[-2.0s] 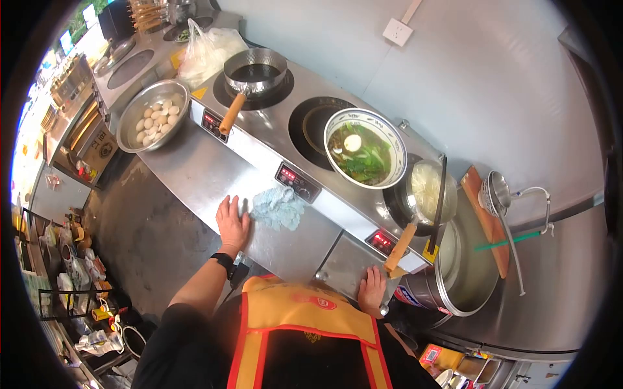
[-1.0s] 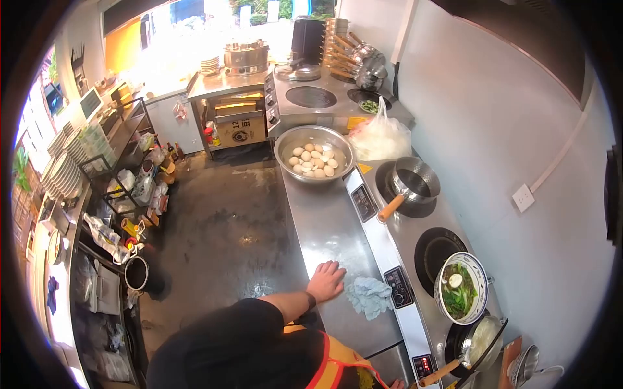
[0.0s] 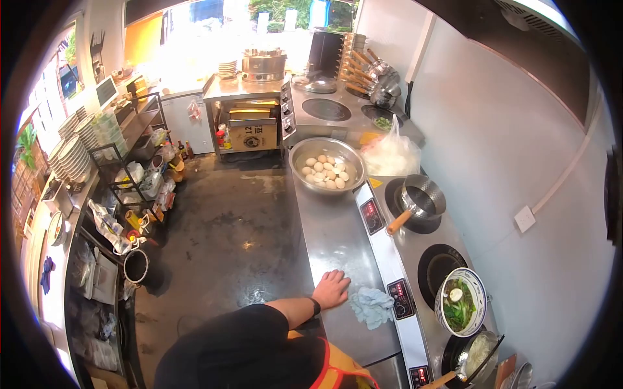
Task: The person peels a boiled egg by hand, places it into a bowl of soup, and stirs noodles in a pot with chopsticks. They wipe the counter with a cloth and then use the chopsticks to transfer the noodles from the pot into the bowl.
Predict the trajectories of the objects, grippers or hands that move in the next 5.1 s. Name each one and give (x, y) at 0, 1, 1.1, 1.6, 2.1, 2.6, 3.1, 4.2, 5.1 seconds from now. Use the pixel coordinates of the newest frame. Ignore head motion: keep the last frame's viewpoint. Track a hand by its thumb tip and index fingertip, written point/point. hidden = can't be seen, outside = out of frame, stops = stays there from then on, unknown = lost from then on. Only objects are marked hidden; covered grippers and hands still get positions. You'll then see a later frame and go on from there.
right hand: outside (385, 384)/(399, 380) (384, 385)/(398, 382) outside outside outside outside (417, 388)/outside (417, 388)/outside

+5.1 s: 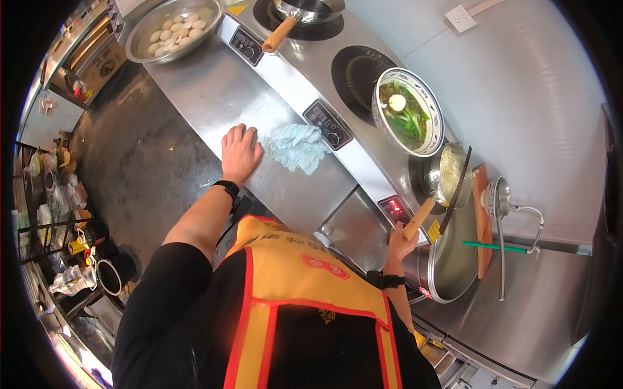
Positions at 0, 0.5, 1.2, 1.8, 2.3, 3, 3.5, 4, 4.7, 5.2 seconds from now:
long dark chopsticks: (457, 190) (457, 190) (457, 190) (457, 190) (474, 203) (469, 204) (484, 225) (458, 224) (481, 224) (482, 227)
right hand: (398, 222)/(406, 226) (399, 231)/(410, 231) (379, 257)/(386, 255) (449, 234)/(462, 223) (472, 232)/(481, 227) (477, 207)/(481, 203) (496, 227)/(497, 226) (476, 230)/(471, 227) (498, 243)/(495, 238) (500, 235)/(498, 232)

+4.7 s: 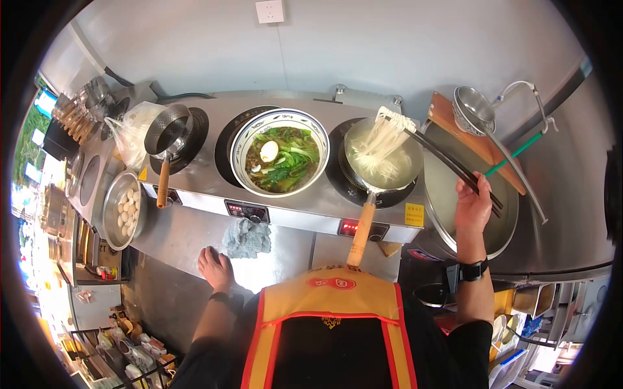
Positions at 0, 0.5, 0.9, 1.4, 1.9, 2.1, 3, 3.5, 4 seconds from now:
long dark chopsticks: (455, 169) (451, 178) (427, 188) (449, 167) (423, 193) (422, 192) (428, 184) (437, 190) (444, 218)
bunch of white noodles: (384, 142) (380, 152) (381, 156) (384, 145) (379, 154) stops
left hand: (221, 257)/(208, 248) (220, 256)/(208, 248) (220, 256)/(208, 248) (220, 257)/(208, 248) (220, 257)/(208, 249) (220, 257)/(208, 248) (237, 245)/(228, 241) (320, 236)/(323, 229) (360, 245)/(374, 227)
right hand: (483, 178)/(475, 175) (469, 176)/(465, 173) (445, 186)/(441, 185) (482, 183)/(474, 180) (437, 192)/(434, 189) (427, 198)/(427, 193) (447, 183)/(442, 181) (454, 196)/(453, 191) (463, 232)/(461, 226)

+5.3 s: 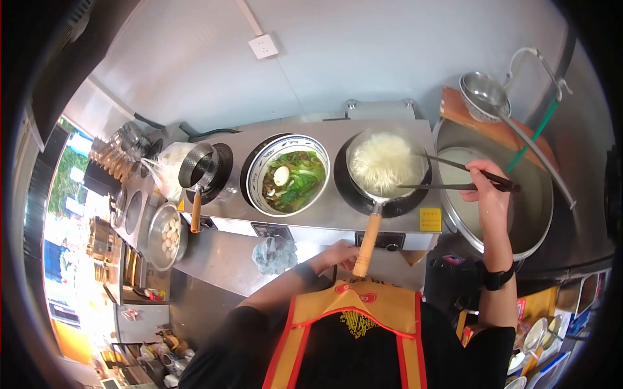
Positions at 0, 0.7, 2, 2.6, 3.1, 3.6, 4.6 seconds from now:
long dark chopsticks: (465, 178) (428, 184) (445, 143) (349, 144) (417, 157) (420, 180) (364, 140)
blue-and-white soup bowl: (288, 175) (288, 176) (299, 179) stops
bunch of white noodles: (384, 161) (381, 162) (384, 134) (305, 152) (309, 181) (309, 181) (276, 175)
left hand: (360, 247)/(358, 258) (259, 214)/(264, 208) (273, 207)/(271, 194) stops
right hand: (474, 169)/(469, 167) (442, 180)/(439, 178) (485, 159)/(476, 155) (377, 137)/(374, 134) (438, 145)/(434, 144) (437, 177)/(434, 175) (412, 143)/(404, 139)

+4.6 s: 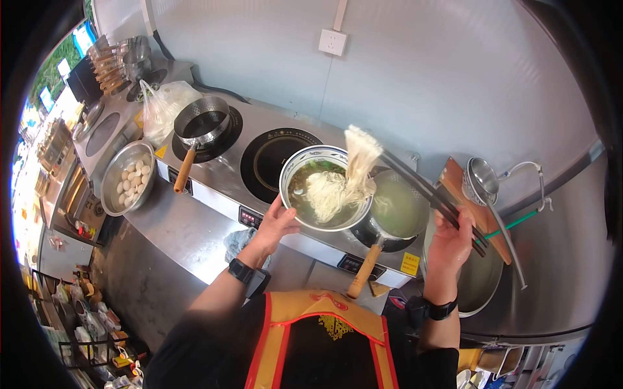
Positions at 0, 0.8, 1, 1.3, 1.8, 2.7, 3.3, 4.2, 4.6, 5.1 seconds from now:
long dark chopsticks: (428, 193) (422, 237) (417, 234) (433, 223) (432, 231) (414, 218) (447, 240) (427, 220) (439, 239) (424, 241)
bunch of white noodles: (343, 185) (331, 197) (330, 196) (329, 197) (325, 197) (324, 198) (323, 200) stops
right hand: (465, 214)/(459, 208) (439, 238)/(436, 237) (439, 242)/(434, 240) (459, 241)/(454, 237) (451, 247)/(448, 241) (438, 238)/(436, 233) (459, 246)/(456, 243) (455, 242)/(452, 236) (456, 242)/(452, 238) (441, 247)/(438, 245)

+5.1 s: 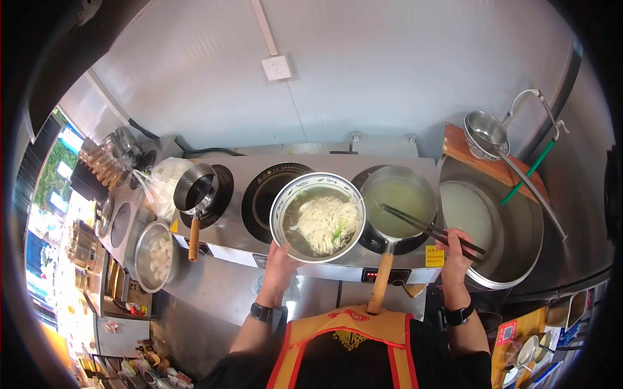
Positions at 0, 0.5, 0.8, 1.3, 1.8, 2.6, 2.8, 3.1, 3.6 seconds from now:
long dark chopsticks: (433, 231) (422, 212) (433, 228) (438, 231) (437, 215) (378, 243) (355, 254) (349, 271) (378, 262)
bunch of white noodles: (326, 224) (326, 223) (327, 223) (327, 223) (327, 224) (325, 223) (311, 223) (301, 225) (292, 231)
right hand: (453, 233)/(450, 231) (471, 237)/(465, 232) (452, 233)/(447, 228) (452, 225)/(449, 223) (476, 226)/(471, 224) (384, 253)/(381, 247) (366, 267)/(361, 260) (371, 291)/(362, 285) (400, 275)/(401, 266)

